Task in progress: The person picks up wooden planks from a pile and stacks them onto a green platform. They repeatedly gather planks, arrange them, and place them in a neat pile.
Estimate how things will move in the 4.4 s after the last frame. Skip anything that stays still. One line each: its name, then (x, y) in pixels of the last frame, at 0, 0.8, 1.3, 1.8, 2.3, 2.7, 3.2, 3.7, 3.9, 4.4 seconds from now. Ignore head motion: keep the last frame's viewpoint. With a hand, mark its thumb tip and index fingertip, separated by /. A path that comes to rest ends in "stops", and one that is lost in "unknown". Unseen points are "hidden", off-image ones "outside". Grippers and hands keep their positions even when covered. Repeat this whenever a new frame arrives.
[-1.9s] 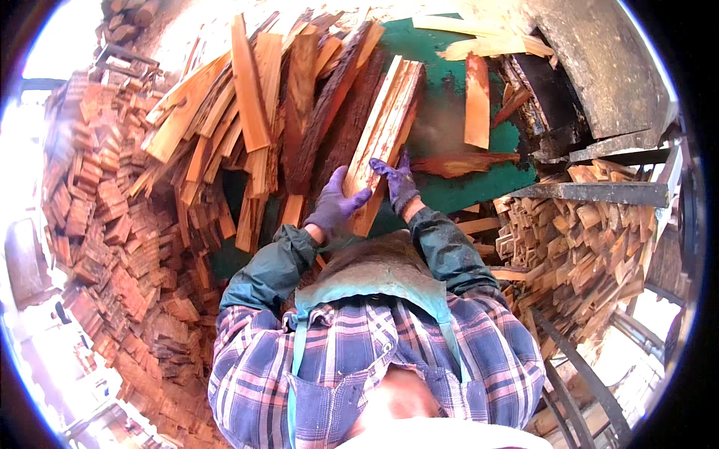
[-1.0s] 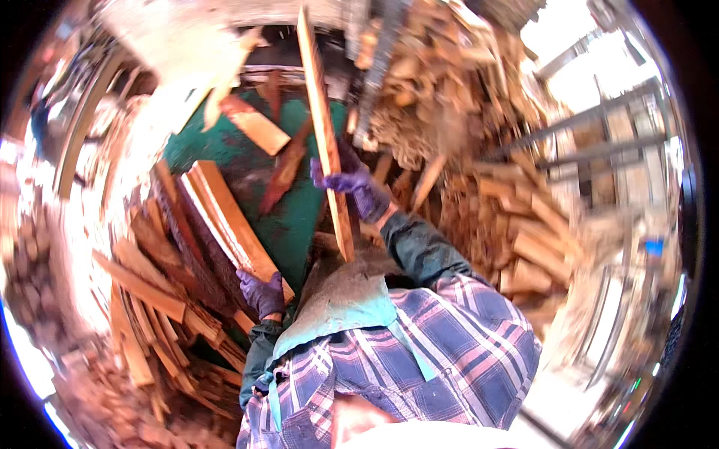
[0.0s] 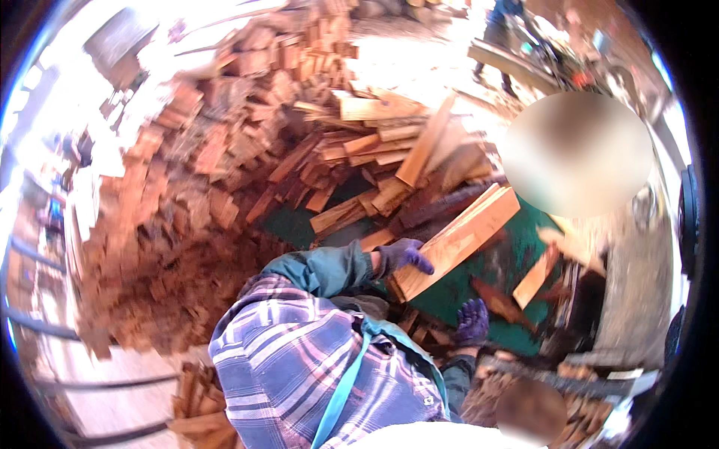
bundle of pale planks: (458, 241) (197, 40) hidden hidden hidden hidden hidden hidden hidden hidden
bark-edged planks: (575, 245) (575, 245) (575, 245) (575, 245) (581, 234) (575, 231) (558, 260) (461, 158) (440, 153) (450, 145)
left hand: (429, 272)/(433, 258) (255, 38)/(231, 34) (417, 319)/(421, 286) (572, 320)/(568, 311) (578, 244)/(582, 214) (572, 227)/(566, 209) (546, 273)/(538, 263) (443, 164)/(421, 150) (396, 182)/(382, 159) (414, 166)/(406, 132)
right hand: (484, 309)/(480, 301) (441, 235)/(432, 227) (476, 289)/(470, 281) (536, 306)/(536, 302) (577, 282)/(572, 286) (579, 269)/(577, 269) (547, 265)/(545, 273) (487, 170)/(484, 169) (495, 237)/(502, 228) (471, 247)/(484, 253)

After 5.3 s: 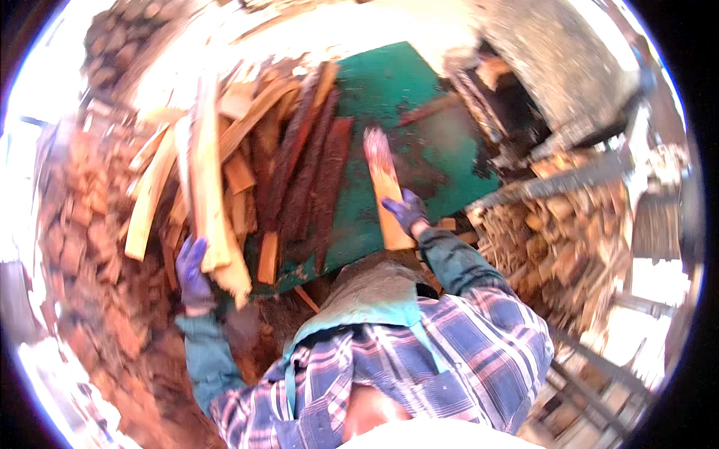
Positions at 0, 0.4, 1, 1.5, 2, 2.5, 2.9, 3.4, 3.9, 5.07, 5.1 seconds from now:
bark-edged planks: (208, 174) (270, 120) (461, 122) (439, 100) (494, 141) (492, 142) (495, 145) (493, 146) (415, 187) hidden hidden
short plank with a red end: (385, 189) (392, 55) stops
thin pale plank with a jagged end: (230, 269) (296, 194) (475, 181) (457, 115) (421, 102) (394, 82) (394, 82) (394, 82) hidden hidden hidden
bundle of reddish planks: hidden (492, 68) (492, 68) (492, 68) (492, 68) (491, 70) (491, 76) (462, 88) (390, 190) (401, 198) (396, 207)
left hand: (202, 238)/(208, 228) (278, 203)/(276, 195) (445, 143)/(445, 125) (346, 86)/(338, 82) (401, 125)/(410, 117) (466, 87)/(454, 64) (456, 99)/(448, 78) (415, 124)/(397, 107) (378, 234)/(365, 202) (372, 240)/(384, 234) (372, 243)/(386, 235)
right hand: (381, 198)/(388, 190) (312, 140)/(311, 130) (444, 175)/(462, 164) (418, 145)/(421, 130) (452, 182)/(443, 181) (448, 178)/(446, 180) (455, 174)/(450, 175) (453, 171)/(451, 172) (389, 197)/(380, 197) unknown

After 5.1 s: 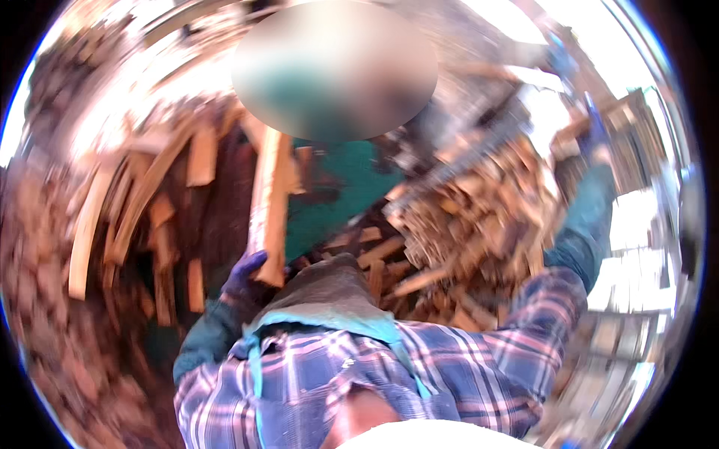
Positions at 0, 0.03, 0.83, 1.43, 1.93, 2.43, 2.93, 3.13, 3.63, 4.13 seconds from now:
left hand: (265, 253)/(278, 247) (265, 255)/(279, 248) (92, 361)/(56, 313) (185, 333)/(172, 332) (213, 330)/(215, 330) outside outside unknown
right hand: (587, 97)/(572, 91) (574, 94)/(560, 91) (38, 264)/(43, 260) unknown

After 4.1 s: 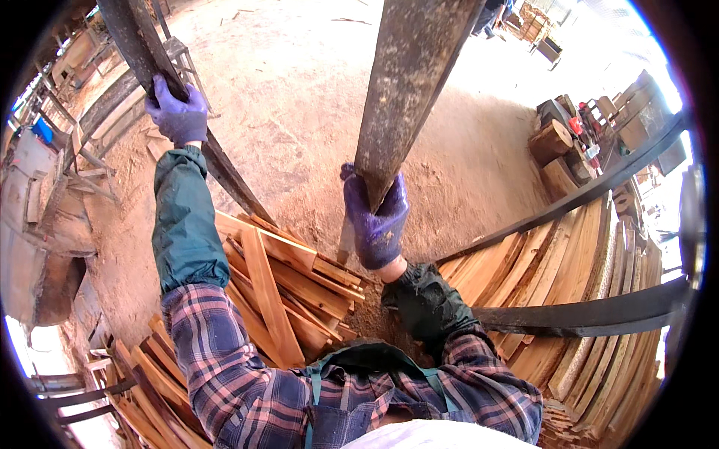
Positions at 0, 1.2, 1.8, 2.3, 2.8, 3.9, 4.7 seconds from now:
flat orange plank: (270, 297) (264, 258) hidden hidden hidden (283, 232) hidden
left hand: (190, 84)/(158, 75) (293, 281)/(258, 269) (218, 142)/(179, 131) unknown
right hand: (350, 180)/(363, 166) (362, 103)/(363, 90) (357, 142)/(369, 118) (341, 126)/(351, 104) (323, 93)/(339, 75) (344, 339)/(343, 330) (422, 446)/(427, 441)

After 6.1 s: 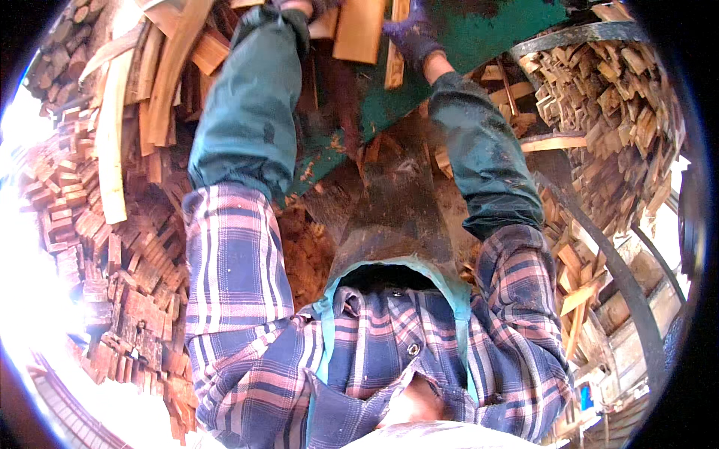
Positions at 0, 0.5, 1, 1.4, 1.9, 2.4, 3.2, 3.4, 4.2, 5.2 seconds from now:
bundle of wide pale planks: (365, 28) (398, 3) (413, 42) (362, 40) (138, 223) (195, 431) (227, 415) hidden hidden hidden
left hand: outside (412, 44)/(362, 12) (437, 103)/(429, 90) (391, 101)/(376, 90) (246, 271)/(205, 244) outside/(203, 446) (280, 379)/(276, 391) (290, 259)/(282, 262) (329, 150)/(325, 135) (367, 194)/(363, 173)
right hand: (384, 21)/outside (418, 34)/(439, 9) (442, 100)/(432, 90) (421, 84)/(407, 85) (256, 162)/(239, 143) (180, 418)/(172, 430) (249, 288)/(246, 295) (272, 150)/(266, 153) (431, 153)/(443, 149) (450, 108)/(445, 113)

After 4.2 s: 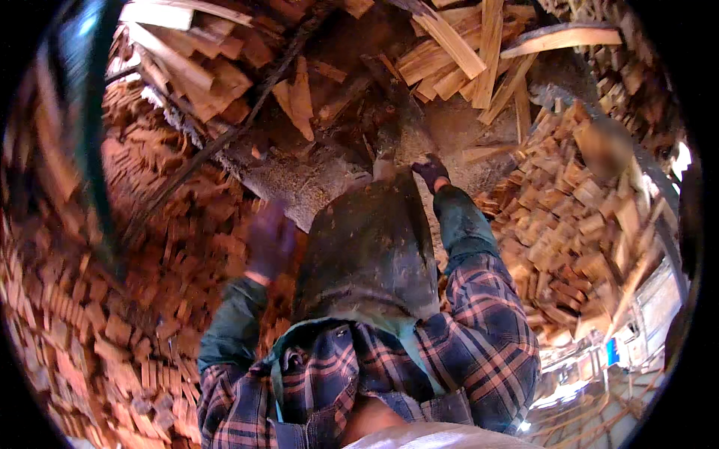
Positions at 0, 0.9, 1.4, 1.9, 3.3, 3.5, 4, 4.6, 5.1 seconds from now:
left hand: (290, 224)/(284, 204) (337, 252)/(332, 226) (338, 170)/(329, 154) unknown
right hand: (414, 165)/(427, 156) (437, 171)/(430, 166) unknown

